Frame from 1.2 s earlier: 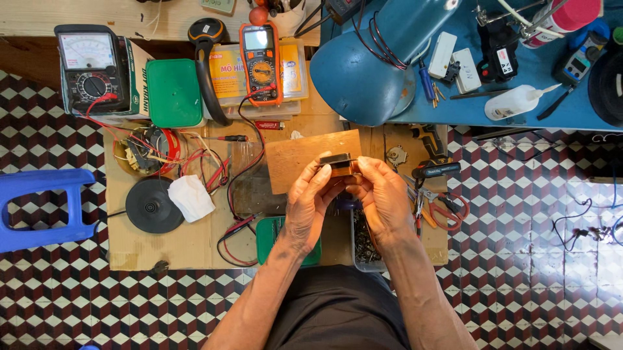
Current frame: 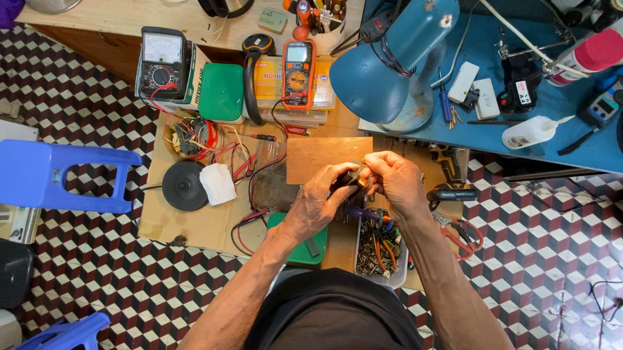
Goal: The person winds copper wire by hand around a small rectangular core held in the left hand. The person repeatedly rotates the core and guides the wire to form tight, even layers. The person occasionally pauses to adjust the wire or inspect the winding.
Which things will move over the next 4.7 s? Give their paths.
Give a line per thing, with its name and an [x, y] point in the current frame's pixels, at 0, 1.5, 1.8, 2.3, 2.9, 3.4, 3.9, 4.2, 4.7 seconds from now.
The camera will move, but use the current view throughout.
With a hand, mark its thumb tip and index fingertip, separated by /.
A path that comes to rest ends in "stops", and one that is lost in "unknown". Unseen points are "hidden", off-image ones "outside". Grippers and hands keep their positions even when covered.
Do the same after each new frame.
small rectangular core wound with copper wire: [354, 180] [359, 182] [356, 152] [348, 151] [337, 148] [341, 151] [351, 154] [354, 158] [355, 183]
left hand: [351, 188]/[353, 166] [360, 198]/[363, 169] [356, 153]/[355, 135] [338, 142]/[336, 135] [325, 141]/[330, 140] [335, 146]/[336, 144] [353, 159]/[344, 145] [356, 166]/[349, 151] [352, 177]/[353, 165]
right hand: [371, 157]/[365, 162] [371, 165]/[368, 175] [371, 171]/[367, 179] [379, 170]/[374, 178] [381, 172]/[373, 173] [382, 171]/[373, 171] [380, 168]/[370, 167] [382, 167]/[374, 168] [376, 157]/[374, 156]

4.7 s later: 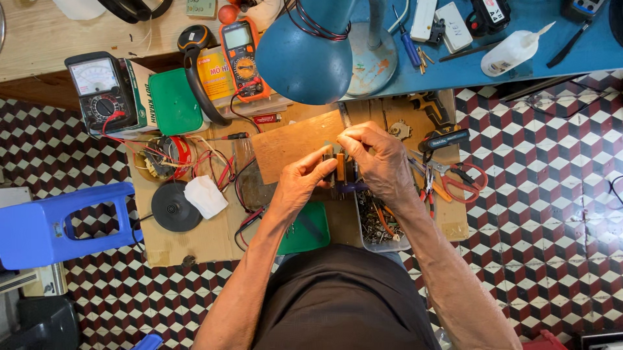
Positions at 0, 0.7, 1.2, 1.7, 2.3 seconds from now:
small rectangular core wound with copper wire: [337, 167] [342, 174] stops
left hand: [331, 163]/[331, 147] [336, 171]/[340, 154] [336, 178]/[339, 157] [336, 183]/[337, 161] [341, 194]/[343, 155]
right hand: [344, 140]/[343, 138] [344, 130]/[342, 134] [348, 125]/[346, 132] [353, 122]/[349, 129] [345, 133]/[343, 139]

